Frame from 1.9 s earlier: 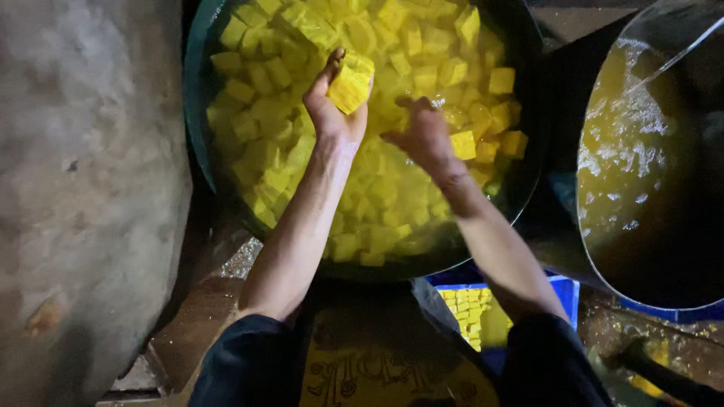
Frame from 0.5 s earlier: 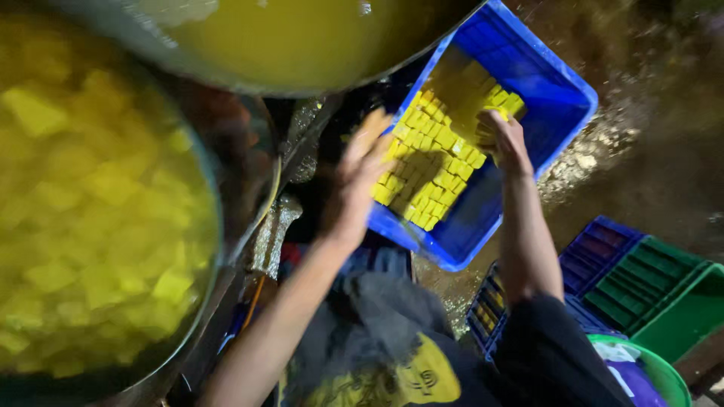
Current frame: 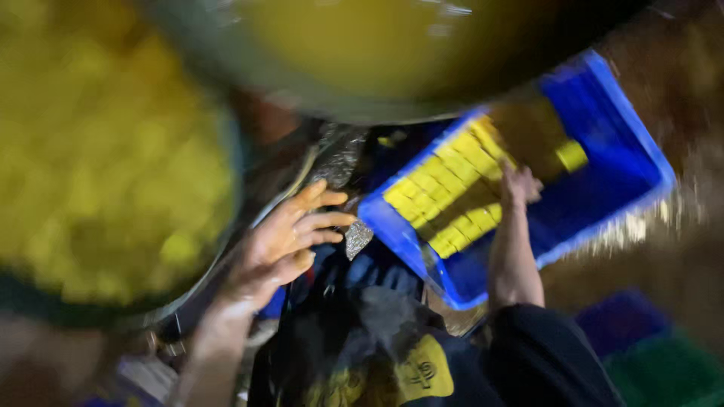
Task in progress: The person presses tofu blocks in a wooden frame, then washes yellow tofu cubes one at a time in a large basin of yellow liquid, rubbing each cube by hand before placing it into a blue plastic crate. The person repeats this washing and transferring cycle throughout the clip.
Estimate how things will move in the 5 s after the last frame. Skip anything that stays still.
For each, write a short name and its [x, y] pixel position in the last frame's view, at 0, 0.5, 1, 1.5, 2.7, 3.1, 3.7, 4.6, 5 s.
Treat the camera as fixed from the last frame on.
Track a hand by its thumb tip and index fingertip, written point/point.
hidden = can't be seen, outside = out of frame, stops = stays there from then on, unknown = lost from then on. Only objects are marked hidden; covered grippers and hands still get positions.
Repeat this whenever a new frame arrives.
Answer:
bunch of yellow tofu cubes: hidden hidden [201, 121] hidden [33, 79] [12, 115] [52, 105] [579, 152] hidden
left hand: [304, 255]/[318, 183] [234, 217]/[226, 193] [184, 130]/[193, 113] [151, 91]/[158, 75] [4, 89]/outside outside [24, 85]/[14, 57] [517, 129]/[542, 61] [296, 218]/[317, 152]
right hand: [496, 151]/[524, 162] [266, 177]/[262, 148] [249, 125]/[239, 118] outside [107, 21]/outside [101, 19]/[70, 13] [47, 138]/[36, 100] [599, 136]/[580, 115] [506, 85]/[530, 79]

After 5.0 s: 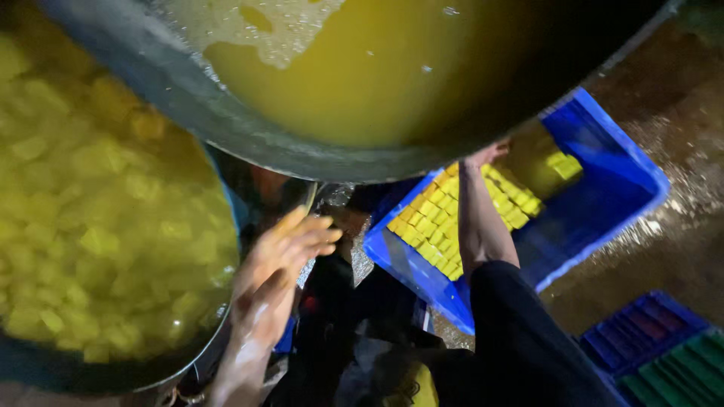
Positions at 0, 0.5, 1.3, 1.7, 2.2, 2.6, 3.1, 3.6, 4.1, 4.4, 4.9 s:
bunch of yellow tofu cubes: hidden hidden hidden hidden [62, 179] [69, 166] outside [32, 248] [78, 200] [145, 196] [549, 180]
left hand: [283, 272]/[302, 204] [146, 248]/[142, 237] [191, 199]/[187, 185] [150, 181]/[151, 173] [40, 157]/[43, 138] [52, 148]/[43, 128] outside [9, 263]/[0, 250] [75, 176]/[77, 158] [132, 151]/[150, 133] [481, 238]/[465, 167]
right hand: [484, 110]/[506, 104] [494, 109]/[510, 101] [207, 146]/[205, 140] [8, 127]/outside outside [25, 179]/outside [134, 155]/[121, 114] [64, 203]/[39, 191] [41, 240]/[41, 209] [112, 241]/[4, 162] [573, 169]/[557, 158]

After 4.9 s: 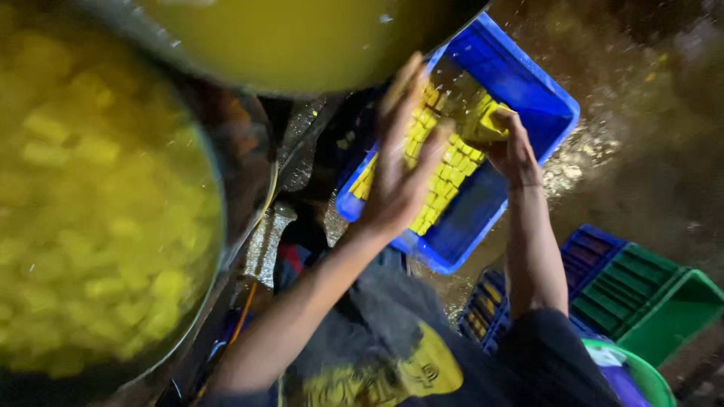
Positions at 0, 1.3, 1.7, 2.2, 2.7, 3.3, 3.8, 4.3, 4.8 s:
bunch of yellow tofu cubes: hidden hidden hidden hidden outside outside outside outside [7, 182]
left hand: [443, 136]/[422, 81] [162, 207]/[183, 206] [103, 183]/[97, 178] [34, 158]/[8, 154] outside outside outside outside outside
right hand: [501, 108]/[487, 103] [146, 195]/[129, 174] [101, 183]/[54, 143] outside outside [70, 173]/[33, 131] outside outside [1, 213]/outside

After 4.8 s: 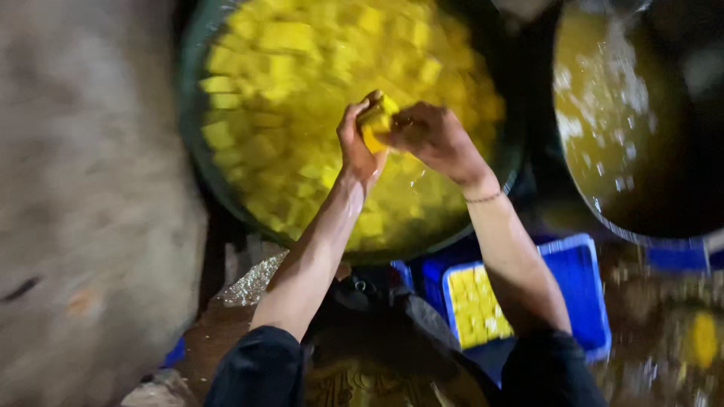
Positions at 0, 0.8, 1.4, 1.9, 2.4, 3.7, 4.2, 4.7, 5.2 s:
bunch of yellow tofu cubes: [378, 123] [556, 308] hidden hidden hidden hidden hidden hidden hidden
bunch of yellow tofu cubes: hidden hidden hidden hidden hidden [350, 93] [359, 101] [272, 94] [255, 108]
left hand: [360, 106]/[377, 97] [540, 297]/[536, 282] [491, 292]/[497, 279] [522, 321]/[526, 304] [349, 212]/[347, 210] [352, 90]/[349, 71] [330, 85]/[344, 70] [236, 93]/[248, 71] [216, 103]/[227, 88]
right hand: [392, 138]/[395, 127] [591, 316]/[574, 298] [529, 263]/[527, 258] [517, 263]/[526, 266] [415, 204]/[406, 194] [384, 75]/[377, 60] [360, 90]/[357, 69] [385, 181]/[369, 158] [359, 185]/[334, 167]

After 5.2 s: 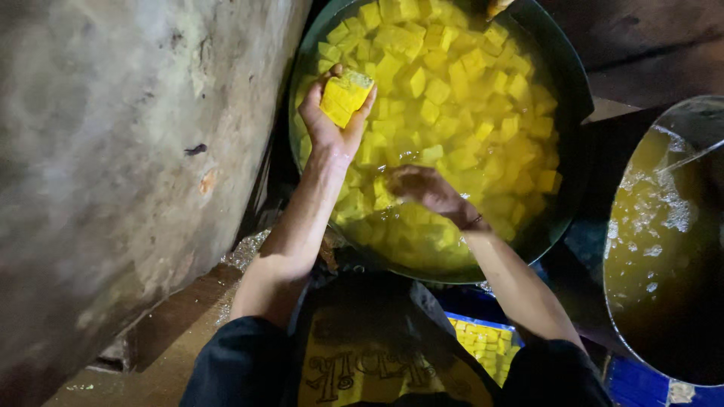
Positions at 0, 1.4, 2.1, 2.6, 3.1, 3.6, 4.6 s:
bunch of yellow tofu cubes: [346, 97] [583, 357] [476, 387] hidden hidden hidden hidden
left hand: [317, 78]/[333, 70] [584, 304]/[595, 320] [472, 400]/[479, 390] [443, 396]/[458, 385] [407, 201]/[415, 191] [382, 196]/[384, 196] [453, 138]/[463, 146]
right hand: [405, 202]/[389, 177] [597, 386]/[606, 338] [481, 371]/[473, 372] [462, 359]/[455, 363] [452, 252]/[473, 237] [425, 210]/[424, 200] [477, 156]/[479, 153]

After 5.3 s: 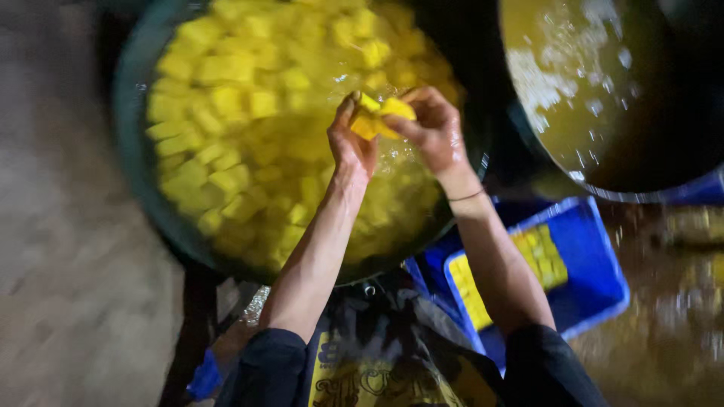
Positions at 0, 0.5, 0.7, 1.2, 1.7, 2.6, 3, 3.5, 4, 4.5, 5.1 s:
bunch of yellow tofu cubes: [378, 116] [666, 260] [577, 256] hidden hidden hidden hidden hidden hidden hidden hidden
bunch of yellow tofu cubes: hidden hidden hidden hidden [413, 139] [368, 103] [340, 109] [323, 102] [303, 113] [214, 152] [213, 152]
left hand: [347, 99]/[356, 89] [595, 185]/[603, 161] [519, 177]/[522, 162] [383, 174]/[380, 150] [403, 146]/[408, 135] [372, 110]/[382, 88] [333, 90]/[338, 86] [305, 89]/[309, 79] [287, 102]/[300, 88] [178, 165]/[185, 140] [179, 156]/[189, 138]
right hand: [389, 113]/[400, 94] [645, 271]/[656, 255] [586, 246]/[584, 242] [528, 205]/[534, 207] [470, 130]/[480, 117] [409, 108]/[410, 98] [372, 74]/[375, 71] [356, 81]/[349, 60] [289, 107]/[279, 88] [239, 90]/[218, 75] [218, 125]/[217, 117]

